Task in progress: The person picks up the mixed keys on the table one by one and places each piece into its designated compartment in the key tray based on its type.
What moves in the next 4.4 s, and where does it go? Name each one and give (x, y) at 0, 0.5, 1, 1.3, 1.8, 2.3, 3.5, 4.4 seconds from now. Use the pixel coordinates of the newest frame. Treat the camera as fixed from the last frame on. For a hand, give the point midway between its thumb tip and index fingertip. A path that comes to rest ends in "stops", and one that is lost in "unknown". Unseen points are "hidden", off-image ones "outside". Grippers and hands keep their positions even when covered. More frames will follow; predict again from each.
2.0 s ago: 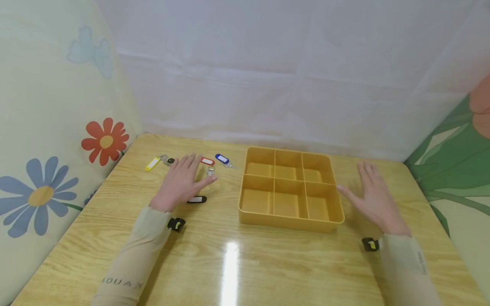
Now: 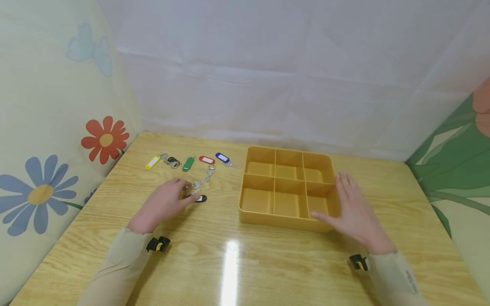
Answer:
orange six-compartment tray: (291, 187) (290, 188) (288, 196) (289, 196) (289, 196) (288, 196) (284, 198) (285, 198)
brass key with black label tag: (198, 199) (196, 198) (197, 198) (198, 200) (198, 199) (198, 199) (207, 181) (214, 174)
left hand: (187, 191) (187, 195) (186, 196) (186, 196) (189, 201) (190, 200) (197, 182) (205, 172)
right hand: (317, 193) (317, 198) (316, 206) (317, 206) (318, 204) (317, 203) (313, 207) (312, 207)

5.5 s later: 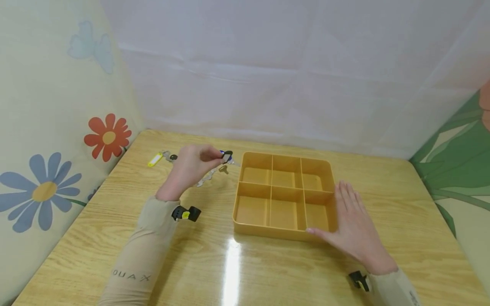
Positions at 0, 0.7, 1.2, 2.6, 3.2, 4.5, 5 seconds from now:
brass key with black label tag: (225, 162) (230, 156) (236, 155) (262, 159) (275, 164) (293, 153) (299, 147)
left hand: (215, 160) (220, 154) (226, 152) (253, 157) (266, 162) (285, 151) (291, 144)

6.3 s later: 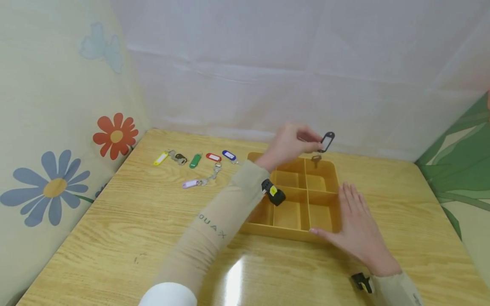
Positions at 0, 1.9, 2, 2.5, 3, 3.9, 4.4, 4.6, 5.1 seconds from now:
brass key with black label tag: (323, 147) (313, 179) stops
left hand: (315, 144) (315, 150) (315, 149) (310, 142) (305, 136) (286, 132) (275, 133) (270, 134) (259, 137)

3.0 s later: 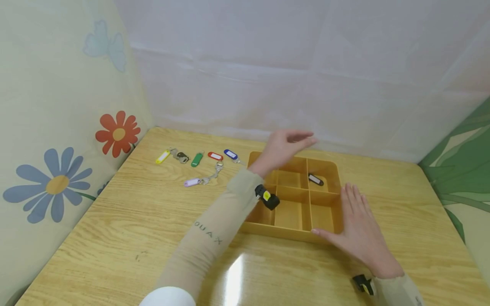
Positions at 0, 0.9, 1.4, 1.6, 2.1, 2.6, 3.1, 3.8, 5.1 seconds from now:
left hand: (307, 136) (288, 132) (278, 132) (273, 134) (261, 136) (252, 136) (241, 139) (218, 148) (189, 146)

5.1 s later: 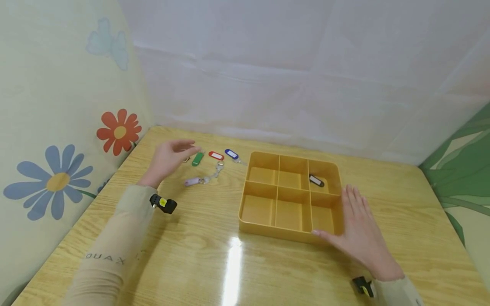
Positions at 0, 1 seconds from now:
left hand: (190, 145) (179, 136)

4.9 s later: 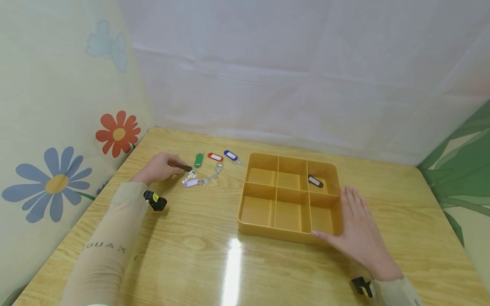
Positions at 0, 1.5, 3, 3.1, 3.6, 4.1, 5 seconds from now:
black-headed key with ring: (188, 171) (193, 162) (197, 158) (198, 157) (201, 155) (203, 154) (208, 151)
left hand: (178, 169) (183, 162) (187, 157) (187, 156) (190, 153) (194, 152) (199, 149)

